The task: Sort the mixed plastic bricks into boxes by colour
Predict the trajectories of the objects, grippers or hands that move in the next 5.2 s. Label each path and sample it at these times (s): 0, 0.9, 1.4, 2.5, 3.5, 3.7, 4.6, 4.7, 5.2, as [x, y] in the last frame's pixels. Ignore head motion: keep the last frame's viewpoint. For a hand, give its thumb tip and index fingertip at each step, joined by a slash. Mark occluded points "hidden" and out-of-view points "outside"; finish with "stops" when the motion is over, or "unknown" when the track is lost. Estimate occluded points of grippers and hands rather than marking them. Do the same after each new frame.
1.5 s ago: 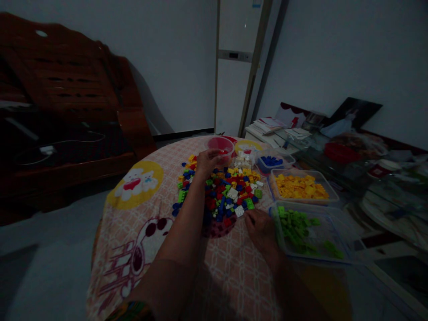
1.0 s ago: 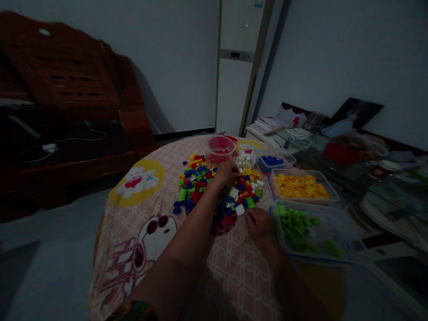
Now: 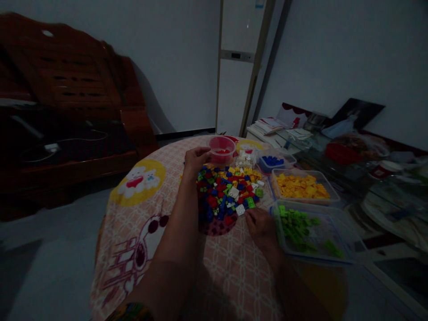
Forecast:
left hand: [211, 154]/[211, 150] [212, 167]/[214, 163] [224, 157]/[222, 147] [217, 182]/[219, 177] [221, 160]/[223, 155] [219, 161]/[222, 157] [225, 173]/[229, 169] [225, 169]/[229, 165] [225, 154]/[223, 145]

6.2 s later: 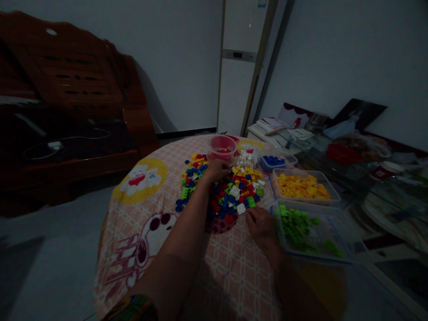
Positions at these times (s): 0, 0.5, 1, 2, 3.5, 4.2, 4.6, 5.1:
left hand: [228, 172]/[230, 171] [222, 154]/[223, 150] [235, 164]/[237, 159] [238, 176]/[241, 177] [231, 140]/[226, 145] [243, 158]/[246, 154] [230, 167]/[234, 166] [242, 179]/[250, 180]

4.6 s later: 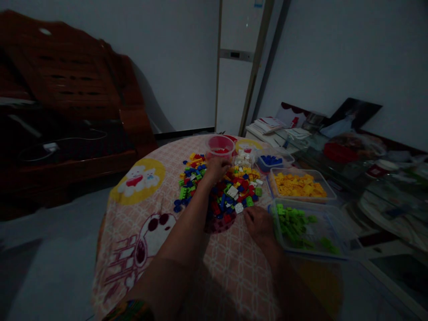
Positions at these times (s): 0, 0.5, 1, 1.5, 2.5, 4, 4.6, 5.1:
small red brick: hidden hidden [238, 176] [226, 157] hidden hidden hidden hidden
left hand: [228, 167]/[232, 166] [240, 179]/[248, 180] [236, 179]/[240, 177] [228, 161]/[230, 162] [217, 165]/[222, 162] [230, 164]/[231, 160] [245, 182]/[248, 179] [244, 175]/[246, 174]

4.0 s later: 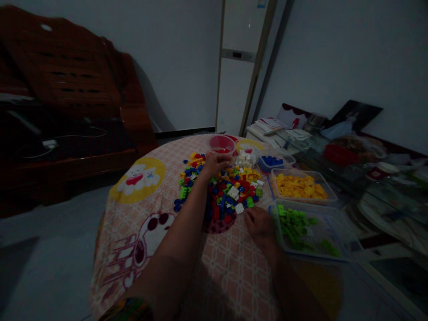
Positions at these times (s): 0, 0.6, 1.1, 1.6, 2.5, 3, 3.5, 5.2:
left hand: [231, 164]/[232, 160] [246, 182]/[249, 179] [245, 175]/[247, 175] [224, 154]/[221, 145] [239, 183]/[243, 183] [240, 184]/[242, 183] [239, 172]/[242, 171] [227, 156]/[222, 142]

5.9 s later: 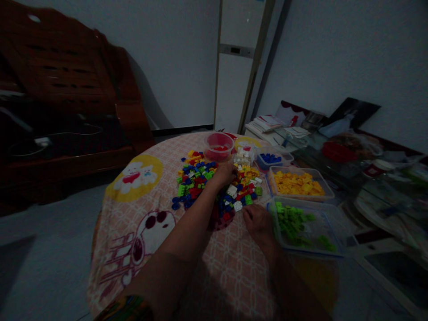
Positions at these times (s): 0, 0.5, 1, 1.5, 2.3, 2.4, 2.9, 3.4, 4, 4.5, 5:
small red brick: hidden hidden [238, 176] [223, 152] hidden hidden hidden hidden hidden hidden hidden
small red brick: hidden hidden hidden hidden hidden hidden [236, 183] [232, 166] [225, 149] hidden hidden
left hand: [233, 177]/[238, 175] [236, 181]/[240, 183] [236, 180]/[238, 180] [226, 154]/[224, 155] [234, 169]/[237, 167] [234, 177]/[238, 176] [233, 183]/[237, 183] [234, 168]/[234, 167] [227, 153]/[225, 146] [241, 186]/[243, 187] [242, 170]/[242, 170]

